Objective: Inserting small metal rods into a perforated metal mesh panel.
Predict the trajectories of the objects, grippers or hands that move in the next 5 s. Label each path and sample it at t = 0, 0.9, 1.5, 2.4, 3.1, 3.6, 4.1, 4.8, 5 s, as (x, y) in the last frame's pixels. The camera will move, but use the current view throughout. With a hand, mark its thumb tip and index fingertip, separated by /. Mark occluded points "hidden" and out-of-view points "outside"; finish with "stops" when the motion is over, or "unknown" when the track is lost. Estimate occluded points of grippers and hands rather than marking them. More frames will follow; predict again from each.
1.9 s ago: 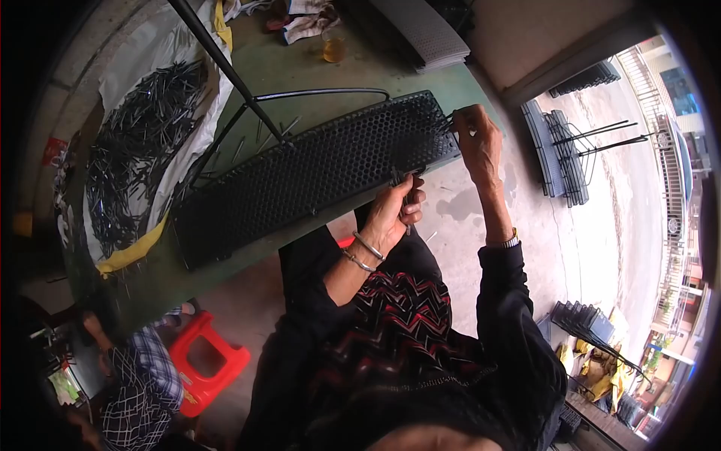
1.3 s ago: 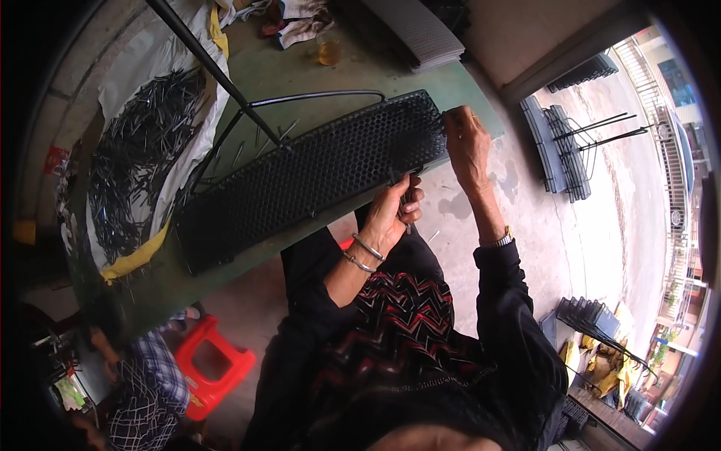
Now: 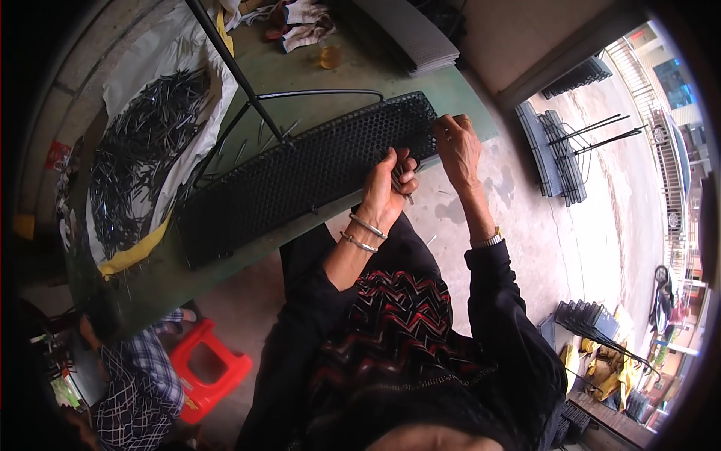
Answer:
small bunch of metal rods: (400, 180) (392, 178) (405, 195) (400, 181) (402, 190) (404, 183) (404, 191) (398, 187) (395, 185)
small metal rod: hidden (420, 176) (450, 134) (441, 132) (457, 133) hidden hidden hidden hidden
left hand: (389, 147)/(405, 153) (388, 150)/(405, 151) (413, 175)/(420, 178) (419, 178)/(423, 182) (414, 175)/(418, 175) (420, 181)/(425, 184) (421, 186)/(426, 185) (416, 184)/(420, 184) (411, 178)/(417, 179)
right hand: (438, 125)/(440, 125) (439, 170)/(437, 171) (465, 135)/(467, 134) (447, 134)/(448, 129) (473, 133)/(473, 132) (451, 141)/(454, 136) (432, 180)/(428, 180) (423, 171)/(423, 173) (423, 165)/(422, 166)

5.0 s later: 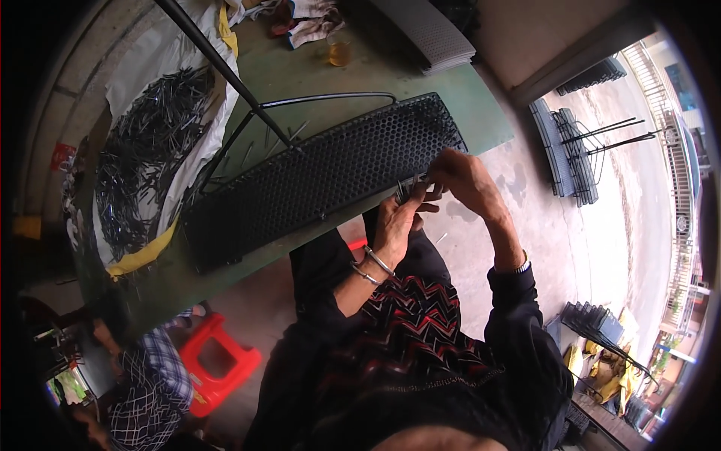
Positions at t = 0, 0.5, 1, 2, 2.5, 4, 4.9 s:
small bunch of metal rods: (407, 192) (413, 196) (407, 190) (402, 186) (401, 189) (398, 177) (405, 186)
left hand: (424, 185)/(430, 185) (422, 184)/(435, 183) (417, 187)/(426, 193) (411, 184)/(424, 187) (413, 183)/(423, 189) (407, 173)/(417, 182) (415, 182)/(425, 190)
right hand: (436, 171)/(435, 172) (445, 111)/(448, 111) (441, 109)/(446, 110) (426, 112)/(427, 104) (421, 177)/(421, 177) (433, 123)/(438, 119) (453, 127)/(449, 128)

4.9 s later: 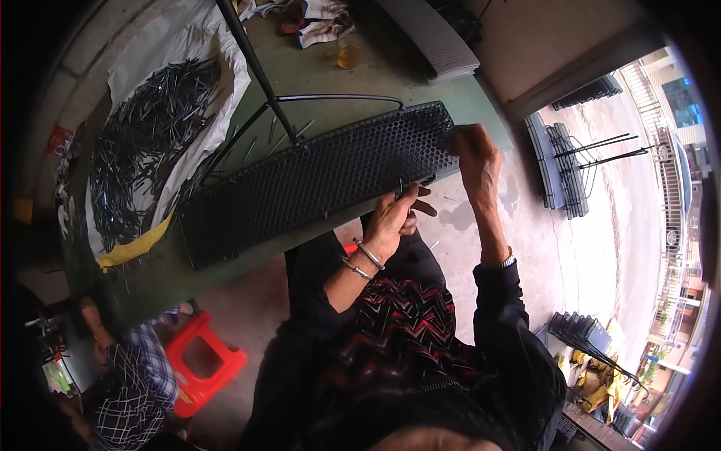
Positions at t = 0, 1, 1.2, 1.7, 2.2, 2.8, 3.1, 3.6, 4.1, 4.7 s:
small bunch of metal rods: (407, 189) (399, 187) (401, 189) (402, 190) (405, 191) (409, 192) (412, 192) (420, 194) (423, 194) (425, 197)
left hand: (417, 186)/(426, 195) (409, 188)/(416, 192) (413, 187)/(420, 190) (411, 186)/(418, 186) (415, 189)/(423, 192) (419, 192)/(427, 189) (423, 191)/(433, 192) (432, 195)/(440, 192) (431, 193)/(443, 201) (432, 199)/(444, 207)
right hand: (456, 134)/(452, 135) (442, 130)/(441, 122) (437, 134)/(438, 123) (465, 134)/(466, 135) (448, 136)/(451, 132) (465, 150)/(467, 150) (462, 138)/(463, 136) (440, 185)/(438, 181) (472, 134)/(472, 133) (465, 139)/(466, 137)

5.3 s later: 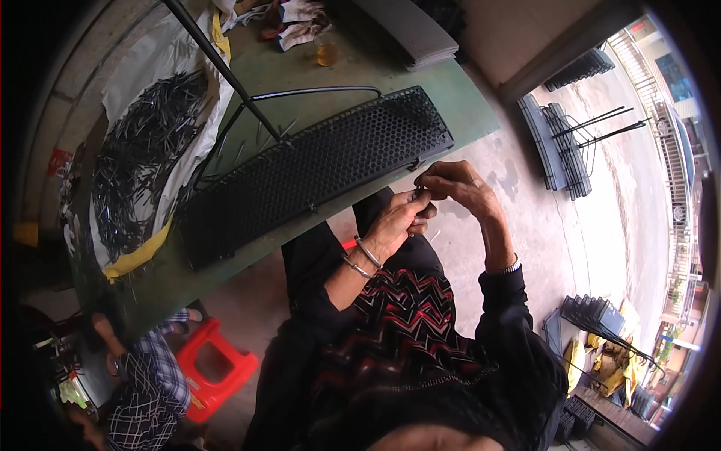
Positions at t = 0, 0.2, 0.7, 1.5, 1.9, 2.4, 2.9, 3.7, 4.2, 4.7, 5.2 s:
small bunch of metal rods: (420, 193) (420, 189) (421, 200) (413, 180) (413, 189) (414, 193) (414, 198) (416, 215) (422, 216) (454, 136) (451, 131)
small metal rod: hidden hidden (425, 194) (450, 142) (445, 130) hidden hidden hidden hidden hidden hidden
left hand: (429, 188)/(440, 199) (428, 187)/(441, 200) (432, 196)/(443, 209) (419, 180)/(434, 191) (420, 190)/(434, 200) (414, 179)/(436, 191) (414, 170)/(429, 178) (397, 160)/(432, 197) (404, 168)/(435, 189) (418, 199)/(428, 206) (391, 212)/(402, 216)
right hand: (425, 180)/(422, 180) (429, 176)/(423, 177) (429, 191)/(430, 194) (466, 137)/(462, 135) (457, 125)/(455, 122) (445, 130)/(443, 122) (424, 204)/(420, 187) (424, 197)/(423, 196) (426, 198)/(424, 198) (467, 131)/(467, 129) (465, 125)/(463, 122)

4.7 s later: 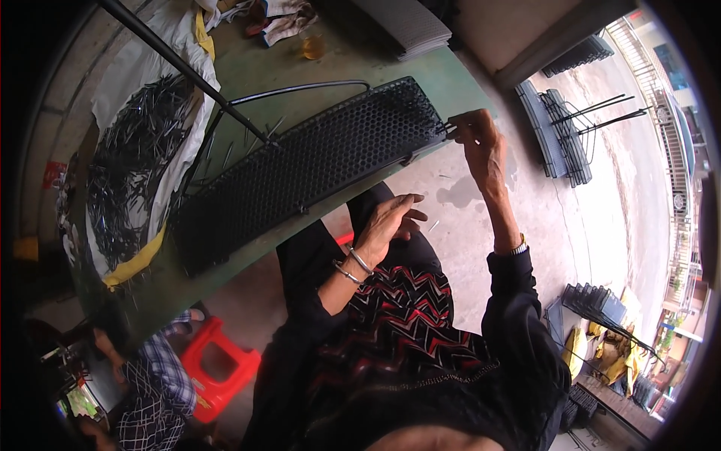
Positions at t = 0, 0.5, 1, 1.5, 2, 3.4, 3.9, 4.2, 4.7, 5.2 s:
black perforated mesh panel on frame: (308, 171) (308, 171) (308, 171) (308, 171) (308, 171) (299, 170) (279, 186) stops
left hand: (411, 195)/(422, 201) (384, 208)/(396, 212) (382, 210)/(393, 212) (374, 218)/(387, 216) (371, 220)/(384, 218) (206, 242)/(196, 241) (163, 198)/(154, 196) (160, 152)/(155, 169) (188, 106)/(155, 121) (176, 106)/(153, 110)
right hand: (461, 123)/(462, 120) (459, 117)/(457, 113) (456, 114)/(454, 113) (452, 114)/(454, 114) (445, 123)/(445, 120) (470, 109)/(465, 113) (419, 128)/(416, 122) (377, 142)/(378, 139) (388, 151)/(385, 146) (390, 153)/(389, 149)

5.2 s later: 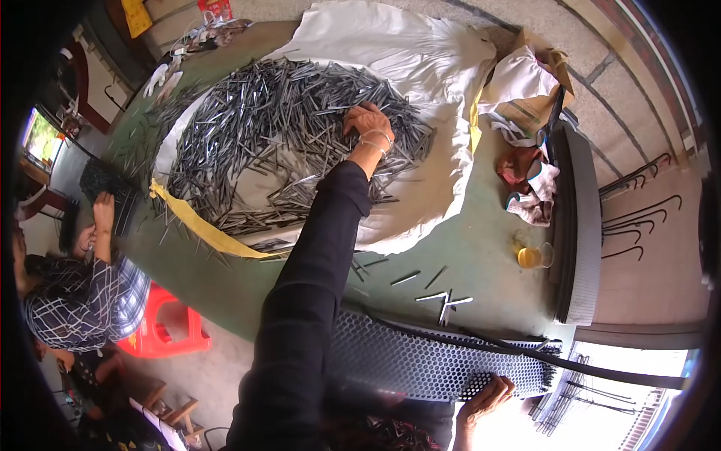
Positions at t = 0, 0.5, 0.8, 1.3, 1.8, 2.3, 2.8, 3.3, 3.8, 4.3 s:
large handful of metal rods: hidden (353, 118) (348, 112) (350, 159) (331, 171) (322, 185) (336, 172) (325, 163) (281, 215) (283, 252)
left hand: (380, 130)/(360, 105) (367, 113)/(358, 101) (360, 136)/(344, 106) (348, 151)/(347, 151) (342, 152)/(343, 153) (328, 163)/(328, 167) (351, 188)/(331, 166) (342, 179)/(328, 162) (302, 225)/(287, 202) (305, 256)/(276, 227)
right hand: (493, 384)/(493, 377) (490, 384)/(490, 377) (489, 382)/(491, 377) (492, 373)/(494, 369) (486, 375)/(488, 368) (373, 237)/(385, 219) (316, 167)/(327, 160) (308, 160)/(337, 144) (249, 212)/(285, 177) (267, 236)/(271, 231)

